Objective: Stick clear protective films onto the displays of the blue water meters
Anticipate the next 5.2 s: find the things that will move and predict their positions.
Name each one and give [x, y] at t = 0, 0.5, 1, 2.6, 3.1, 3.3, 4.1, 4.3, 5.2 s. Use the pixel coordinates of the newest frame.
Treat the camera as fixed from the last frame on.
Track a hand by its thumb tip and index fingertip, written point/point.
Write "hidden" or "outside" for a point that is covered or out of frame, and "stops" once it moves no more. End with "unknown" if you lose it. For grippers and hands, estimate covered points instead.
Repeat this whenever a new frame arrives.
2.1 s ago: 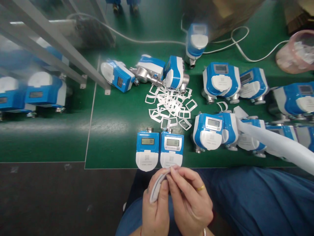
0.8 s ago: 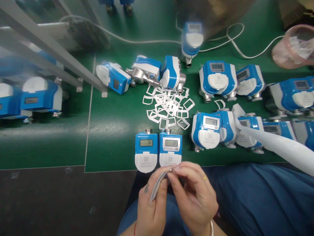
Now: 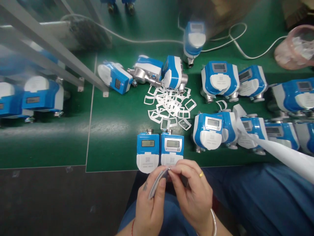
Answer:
stack of display films: [156, 183] [149, 178] [121, 157] [117, 155] [111, 145] stops
clear display film: hidden [155, 188] hidden [139, 158] [136, 154] stops
blue water meter: [148, 151] [148, 151] [148, 151] [131, 155] [121, 152] stops
left hand: [161, 181]/[169, 168] [142, 176]/[157, 169] [124, 161]/[130, 149] [125, 153]/[124, 149] [120, 142]/[118, 140] [120, 142]/[117, 140] [119, 143]/[117, 141] [120, 143]/[117, 141] [123, 143]/[118, 140]
right hand: [174, 171]/[171, 172] [163, 186]/[157, 182] [177, 132]/[179, 129] [145, 152]/[146, 159] [140, 151]/[144, 155] [139, 150]/[143, 154] stops

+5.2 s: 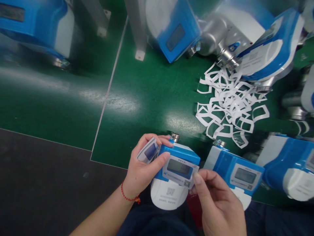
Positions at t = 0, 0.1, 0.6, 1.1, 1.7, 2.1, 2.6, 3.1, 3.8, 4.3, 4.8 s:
stack of display films: [149, 151] [149, 151] [149, 151] [149, 151] [149, 151] [150, 151] [151, 151] [158, 154] [146, 169] [155, 175] [184, 170]
clear display film: [180, 172] [180, 171] [179, 170] [178, 169] [178, 170] [178, 170] [180, 170] [180, 170] [176, 170] [182, 172] [207, 169]
blue water meter: [174, 176] [174, 175] [175, 175] [175, 174] [176, 174] [176, 174] [177, 173] [176, 175] [174, 179] [178, 186] [206, 186]
blue water meter: [235, 176] [235, 176] [235, 176] [235, 176] [235, 176] [235, 176] [235, 176] [235, 176] [235, 176] [231, 183] outside
left hand: [169, 153]/[160, 146] [168, 153]/[160, 146] [167, 152]/[160, 146] [167, 151]/[160, 145] [168, 152]/[161, 144] [167, 152]/[160, 145] [168, 151]/[161, 144] [178, 157]/[169, 145] [167, 172]/[155, 159] [183, 192]/[161, 164] [226, 188]/[193, 155]
right hand: [194, 173]/[191, 179] [193, 173]/[191, 180] [193, 170]/[193, 180] [193, 168]/[193, 179] [190, 169]/[193, 179] [190, 169]/[192, 179] [193, 169]/[193, 179] [191, 162]/[198, 156] [195, 185]/[187, 163] [253, 213]/[237, 187] unknown

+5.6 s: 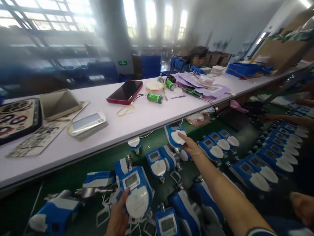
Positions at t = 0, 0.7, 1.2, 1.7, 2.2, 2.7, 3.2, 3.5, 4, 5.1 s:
stack of display films: [117, 196] [121, 190] [134, 187] [128, 202] [123, 214] [139, 196] [107, 198] hidden hidden hidden
clear display film: [131, 181] [134, 175] [147, 173] [153, 170] [134, 180] [145, 181] hidden hidden hidden [145, 179]
blue water meter: [136, 191] [139, 185] [151, 183] [155, 182] [137, 189] [148, 189] stops
blue water meter: [176, 134] [167, 135] [162, 136] stops
blue water meter: [122, 168] [122, 168] [122, 168] [122, 168] [122, 168] [122, 168] [125, 168] [126, 168] [135, 170] [131, 162]
blue water meter: [98, 182] [98, 182] [98, 182] [98, 182] [98, 182] [98, 182] [98, 182] [108, 177] hidden [98, 179]
pile of white backing frames: [110, 211] [110, 211] [110, 211] [121, 216] outside stops
left hand: [129, 188]/[128, 186] [132, 180]/[128, 179] [142, 182]/[142, 180] [150, 202]/[151, 196] [129, 209]/[131, 207] [143, 190]/[143, 188] [110, 192]/[109, 191] [99, 173]/[96, 170] [104, 188]/[105, 182] [71, 200]/[71, 196]
right hand: [180, 131]/[177, 131] [168, 124]/[168, 124] [153, 185]/[157, 167] [154, 179]/[159, 171] [137, 187]/[143, 180] [139, 184]/[147, 171] unknown

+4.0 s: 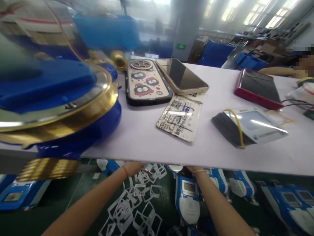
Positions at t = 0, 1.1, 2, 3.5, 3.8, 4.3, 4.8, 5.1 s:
blue water meter: [177, 168] [175, 158] stops
blue water meter: hidden [150, 160] outside outside outside outside outside outside
blue water meter: [110, 167] [112, 165] outside outside outside outside outside outside
pile of white backing frames: [136, 202] [136, 202] [136, 202] [126, 176] [127, 179] stops
left hand: [145, 167]/[146, 161] [123, 161]/[123, 157] outside outside outside outside outside unknown
right hand: [183, 149]/[182, 146] [155, 164]/[152, 166] outside [136, 182]/[138, 174] outside outside outside unknown

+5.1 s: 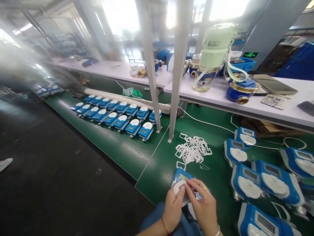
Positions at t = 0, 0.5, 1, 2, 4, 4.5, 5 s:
stack of display films: [180, 189] [171, 184] [159, 189] [149, 192] [169, 146] [186, 189] [189, 194]
clear display film: hidden hidden hidden hidden hidden [191, 193] [200, 192]
left hand: [185, 187]/[189, 183] [177, 184]/[182, 179] [165, 189]/[172, 180] [155, 193]/[164, 184] [173, 144]/[173, 146] [186, 185]/[191, 182] unknown
right hand: [186, 187]/[185, 182] [181, 183]/[180, 177] [168, 187]/[166, 180] [162, 191]/[158, 188] [191, 144]/[193, 142] [196, 189]/[192, 195] unknown

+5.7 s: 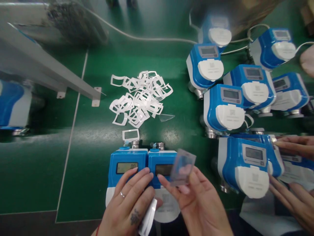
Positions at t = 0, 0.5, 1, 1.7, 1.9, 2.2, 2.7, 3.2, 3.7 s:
stack of display films: [148, 218] [147, 217] [148, 216] [148, 212] [148, 211] [148, 210] [149, 209] [147, 208] [143, 213]
clear display film: [182, 167] [187, 166] [170, 174] [168, 174] stops
left hand: [155, 198]/[156, 194] [153, 197]/[153, 193] [152, 197]/[152, 193] [153, 194]/[152, 190] [152, 193]/[153, 190] [152, 191]/[155, 189] [156, 192]/[155, 188] [155, 192]/[153, 188] [151, 197]/[150, 192]
right hand: [197, 168]/[190, 172] [197, 170]/[196, 171] [182, 180]/[182, 185] [178, 178]/[181, 186] [177, 178]/[180, 186] [177, 178]/[180, 186] [176, 175]/[179, 186] [176, 174]/[180, 185] [176, 174]/[179, 183]

